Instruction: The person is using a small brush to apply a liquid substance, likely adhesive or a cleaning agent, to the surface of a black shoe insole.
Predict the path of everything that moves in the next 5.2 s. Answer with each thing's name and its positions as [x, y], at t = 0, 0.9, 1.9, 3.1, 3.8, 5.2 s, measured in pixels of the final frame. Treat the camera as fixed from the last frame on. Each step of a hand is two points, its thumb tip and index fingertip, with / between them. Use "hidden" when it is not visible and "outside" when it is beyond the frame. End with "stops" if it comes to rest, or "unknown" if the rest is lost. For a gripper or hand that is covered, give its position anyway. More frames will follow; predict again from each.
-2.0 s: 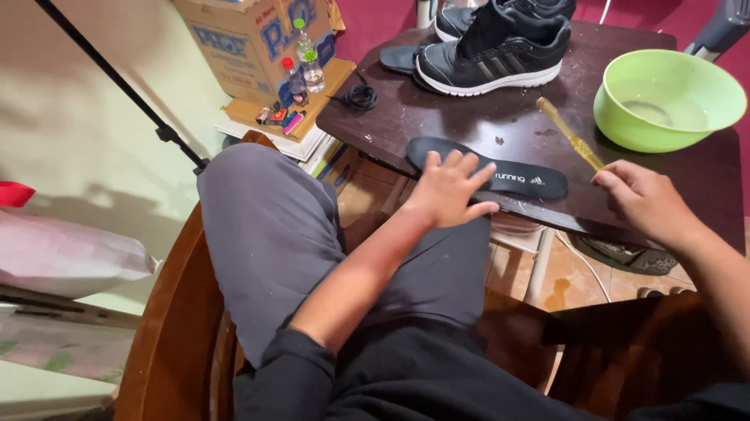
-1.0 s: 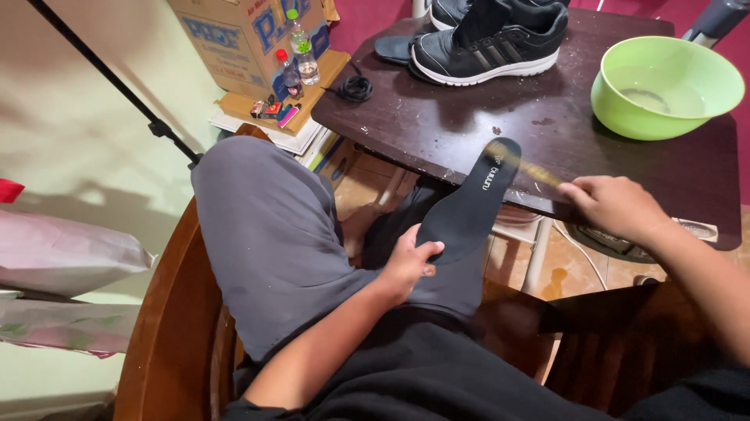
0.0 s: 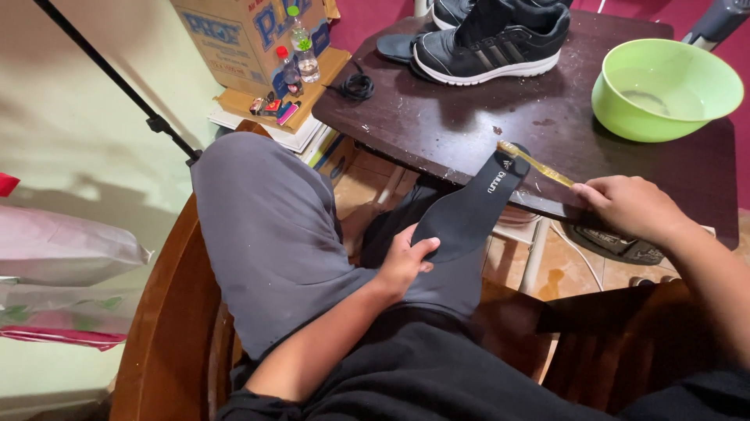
black insole with white running logo: [475, 205] [484, 189] [485, 192] [476, 199] stops
yellow toothbrush: [544, 170] [503, 216] [532, 182] [553, 167] [551, 165] [539, 179]
left hand: [436, 242]/[439, 237] [454, 233]/[460, 226] [452, 232]/[457, 222] [439, 235]/[446, 220] [442, 236]/[445, 221] [446, 240]/[439, 209]
right hand: [566, 195]/[569, 211] [551, 217]/[549, 225] [568, 199]/[575, 215] [575, 188]/[584, 206] [577, 186]/[580, 200] [568, 195]/[570, 205]

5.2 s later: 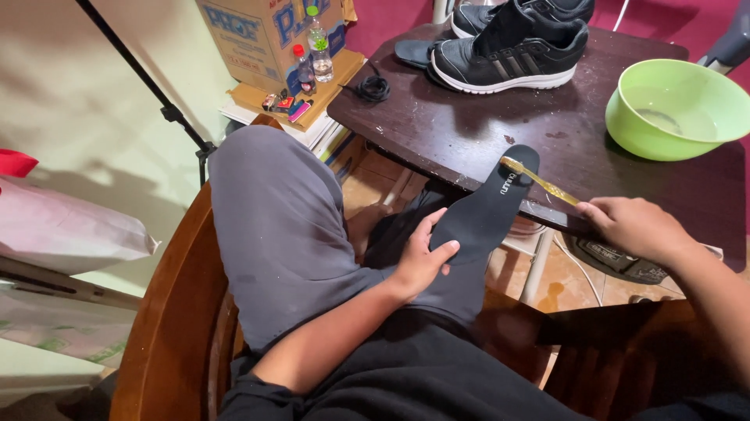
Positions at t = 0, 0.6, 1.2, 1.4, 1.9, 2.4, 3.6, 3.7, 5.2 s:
black insole with white running logo: [489, 206] [490, 205] [490, 203] [489, 202] [491, 206] [489, 205] [496, 205] [494, 209] [471, 195]
yellow toothbrush: [551, 188] [536, 208] [537, 201] [527, 205] [553, 171] [561, 179] [540, 203] [564, 179] [572, 175]
left hand: [455, 242]/[449, 212] [453, 241]/[445, 207] [454, 242]/[442, 206] [455, 242]/[441, 209] [457, 244]/[449, 211] [455, 245]/[449, 212] [456, 247]/[445, 212] [456, 247]/[446, 213] [435, 230]/[445, 229]
right hand: [579, 205]/[580, 216] [576, 211]/[572, 218] [572, 212]/[587, 231] [566, 218]/[572, 231] [569, 207]/[574, 220] [586, 204]/[583, 213] [582, 209]/[583, 228] [587, 202]/[586, 215] [595, 198]/[593, 205]

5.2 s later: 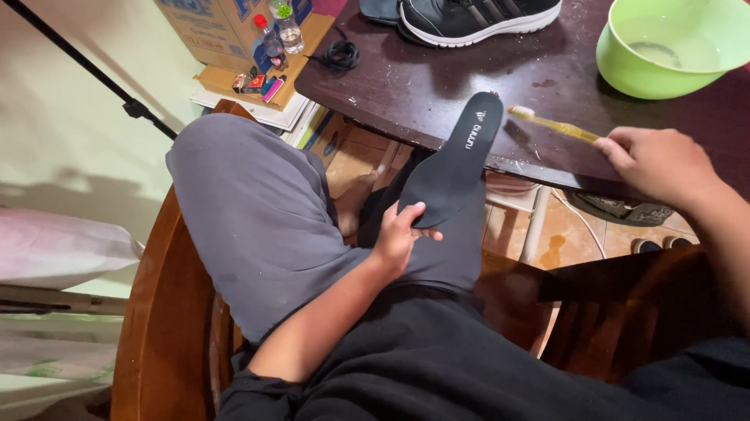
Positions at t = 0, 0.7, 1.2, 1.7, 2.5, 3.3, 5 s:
black insole with white running logo: [456, 163] [447, 149] [468, 162] [513, 174] [462, 158] [439, 154] hidden
yellow toothbrush: [562, 127] [525, 167] [562, 77] [563, 85] [562, 93] [573, 90] [549, 175]
left hand: [422, 204]/[432, 202] [423, 191]/[427, 193] [446, 208]/[452, 198] [483, 234]/[490, 229] [436, 214]/[445, 201] [420, 205]/[429, 192] unknown
right hand: [589, 151]/[587, 158] [573, 166]/[600, 177] [541, 167]/[568, 149] [542, 175]/[577, 155] [562, 176]/[578, 161] [572, 138]/[596, 148] [572, 178]/[593, 194]

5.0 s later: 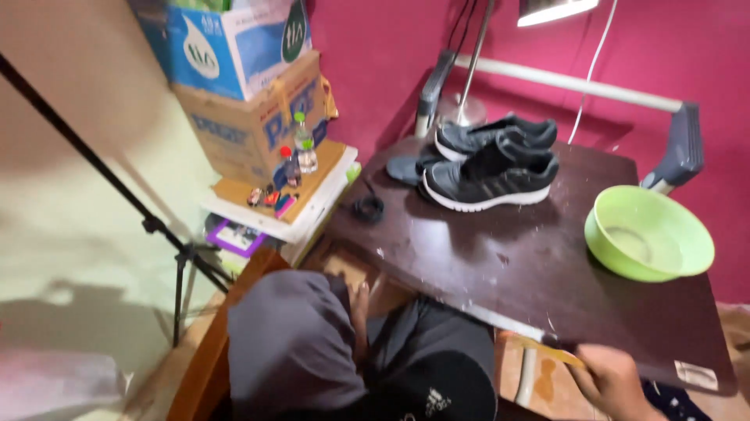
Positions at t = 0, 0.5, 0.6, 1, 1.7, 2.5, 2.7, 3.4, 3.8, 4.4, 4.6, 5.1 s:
black insole with white running logo: hidden hidden hidden [371, 346] [463, 286] [464, 290] [463, 293] [466, 290] stops
yellow toothbrush: [548, 351] [589, 338] [599, 335] [642, 322] [525, 269] [515, 284] [513, 298] [654, 235] [629, 221] [526, 276] [524, 268] [510, 274]

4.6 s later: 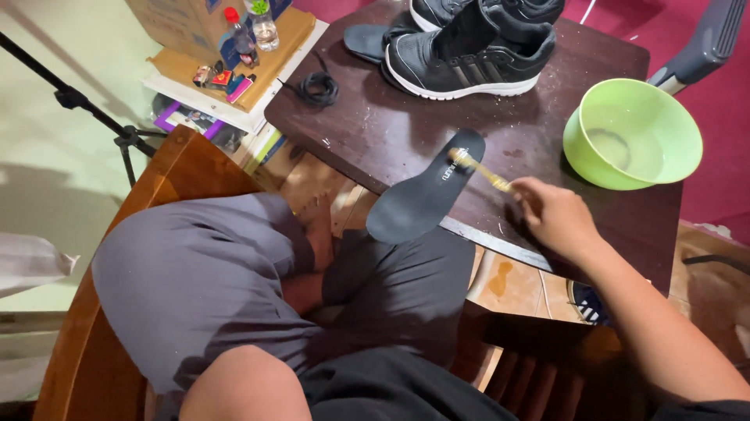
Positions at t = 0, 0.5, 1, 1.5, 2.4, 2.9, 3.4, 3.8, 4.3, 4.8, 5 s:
black insole with white running logo: [427, 191] [419, 195] [425, 195] [415, 204] [423, 199] [424, 197] [424, 199] [419, 205] stops
yellow toothbrush: [490, 175] [473, 182] [480, 192] [490, 187] [488, 178] [484, 179] [481, 180] [483, 181] [460, 200] [475, 220] [493, 198]
left hand: [357, 279]/[344, 264] [376, 245]/[360, 199] [388, 249]/[390, 222] [396, 256]/[378, 225] [405, 268]/[383, 205] [402, 250]/[389, 213] [408, 249]/[394, 226] [403, 243]/[387, 242] [403, 248]/[385, 251] stops
right hand: [525, 204]/[513, 187] [506, 209]/[489, 184] [528, 218]/[497, 197] [528, 215]/[500, 190] [519, 208]/[495, 180] [515, 205]/[496, 185] [511, 208]/[491, 187] [513, 207]/[491, 182] [501, 223]/[467, 200] [522, 243]/[487, 221] [530, 228]/[504, 200]

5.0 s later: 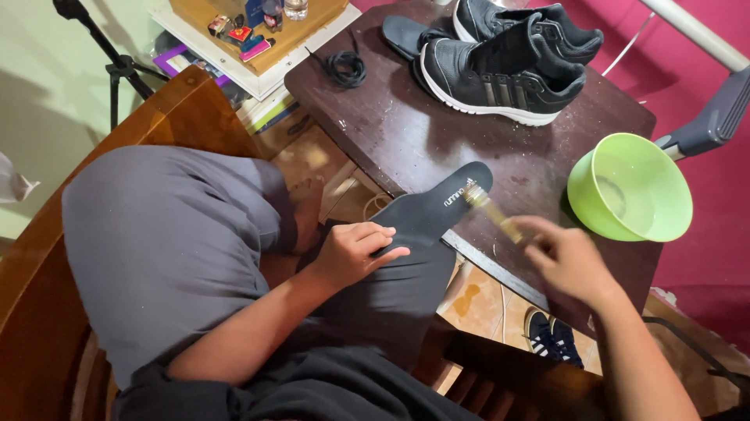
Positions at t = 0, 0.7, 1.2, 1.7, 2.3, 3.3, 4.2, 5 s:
black insole with white running logo: [429, 210] [442, 203] [447, 201] [445, 200] [446, 197] [443, 194] stops
yellow toothbrush: [499, 219] [491, 204] [473, 215] [484, 204] [459, 218] [483, 234] [489, 230] [504, 212]
left hand: [405, 249]/[386, 245] [411, 263]/[413, 221] [401, 258]/[407, 208] [413, 259]/[405, 211] [412, 257]/[397, 223] [406, 253]/[395, 229] stops
right hand: [529, 255]/[510, 223] [521, 238]/[504, 214] [504, 240]/[501, 234] [502, 230]/[507, 233] [484, 245]/[482, 246] [512, 251]/[508, 264] [524, 246]/[515, 256] [535, 234]/[526, 235]

